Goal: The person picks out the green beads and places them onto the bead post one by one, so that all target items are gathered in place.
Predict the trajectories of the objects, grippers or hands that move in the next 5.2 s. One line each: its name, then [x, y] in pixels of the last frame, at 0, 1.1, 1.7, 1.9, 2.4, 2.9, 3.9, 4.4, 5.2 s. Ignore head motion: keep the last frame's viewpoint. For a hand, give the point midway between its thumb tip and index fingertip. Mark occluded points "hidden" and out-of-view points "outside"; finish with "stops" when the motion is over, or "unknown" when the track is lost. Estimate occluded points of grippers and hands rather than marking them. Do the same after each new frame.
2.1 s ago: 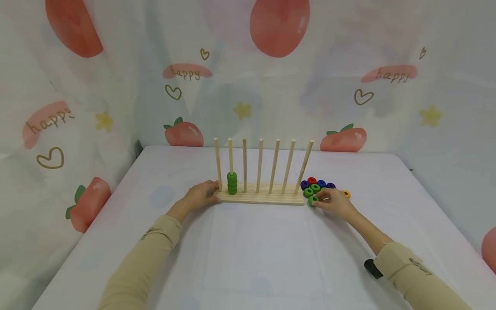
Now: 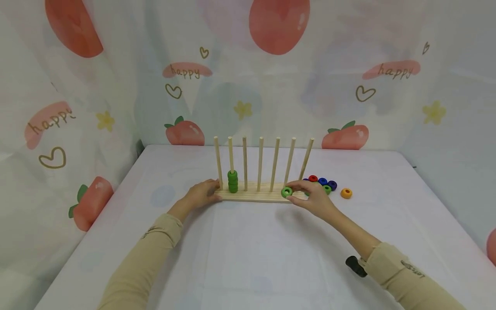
green wooden bead: [287, 192] [262, 185] [251, 180] [247, 179] [242, 174] [238, 164] [234, 148] [231, 136] [229, 134]
right hand: [295, 192] [269, 186] [258, 181] [255, 181] [250, 174] [246, 166] [241, 148] [238, 137] [237, 134]

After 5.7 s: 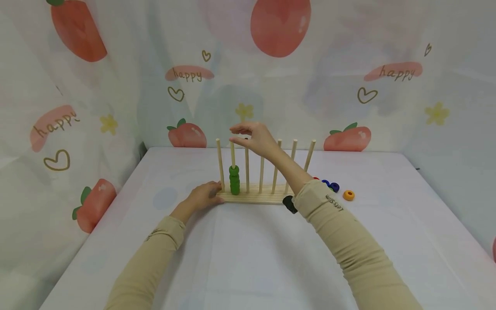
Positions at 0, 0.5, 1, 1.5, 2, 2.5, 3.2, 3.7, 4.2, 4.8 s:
right hand: [239, 136] [240, 134] [244, 135] [254, 138] [268, 142] [287, 144] [312, 150] [325, 155] [335, 165] [338, 173]

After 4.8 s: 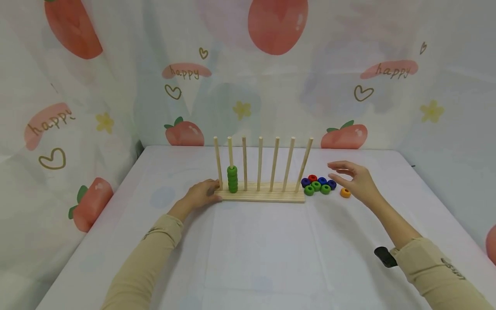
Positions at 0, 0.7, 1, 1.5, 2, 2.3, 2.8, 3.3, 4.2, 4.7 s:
green wooden bead: [325, 189] [325, 189] [325, 189] [325, 189] [325, 189] [325, 189] [325, 191] [325, 192] [313, 193] [305, 192]
right hand: [336, 170] [338, 178] [336, 183] [337, 186] [335, 188] [334, 191] [333, 191] [332, 193] [322, 195] [313, 193]

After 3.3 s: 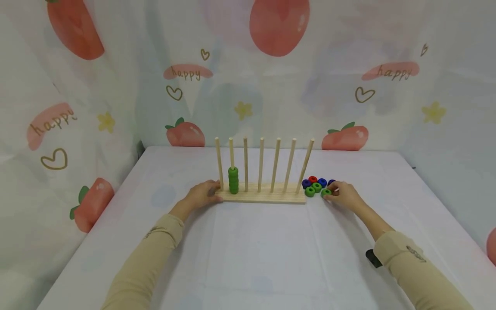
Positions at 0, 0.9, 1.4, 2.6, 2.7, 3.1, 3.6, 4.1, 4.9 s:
green wooden bead: [325, 193] [314, 194] [306, 193] [280, 189] [279, 188] [273, 187] [262, 183] [253, 179] [240, 165]
right hand: [333, 194] [322, 196] [314, 194] [289, 189] [288, 189] [281, 187] [270, 184] [261, 181] [248, 167]

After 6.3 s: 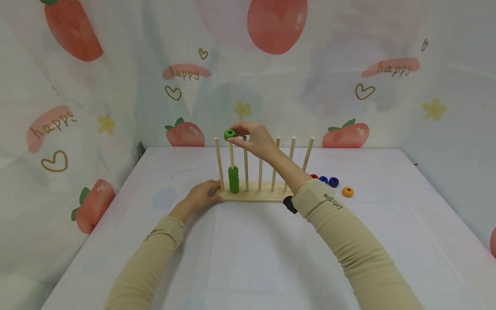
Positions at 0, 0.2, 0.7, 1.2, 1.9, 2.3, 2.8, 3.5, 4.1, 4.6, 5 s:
green wooden bead: [230, 134] [230, 135] [233, 165] stops
right hand: [237, 137] [237, 137] [238, 137] [238, 138] [245, 138] [247, 139] [263, 142] [292, 156] [312, 162] [324, 171] [328, 172]

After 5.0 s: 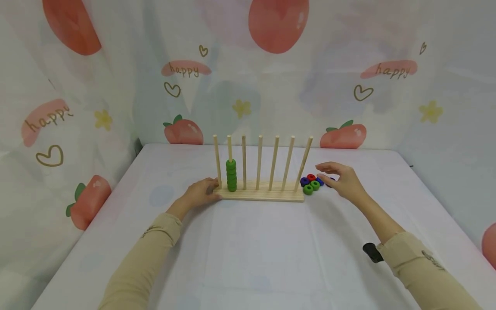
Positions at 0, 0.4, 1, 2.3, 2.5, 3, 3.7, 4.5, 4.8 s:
green wooden bead: [315, 185] [315, 185] [315, 185] [315, 187] [316, 187] [318, 187] [315, 181] [306, 179] [302, 177]
right hand: [326, 172] [328, 179] [326, 184] [324, 188] [325, 189] [326, 187] [324, 182] [315, 181] [311, 179]

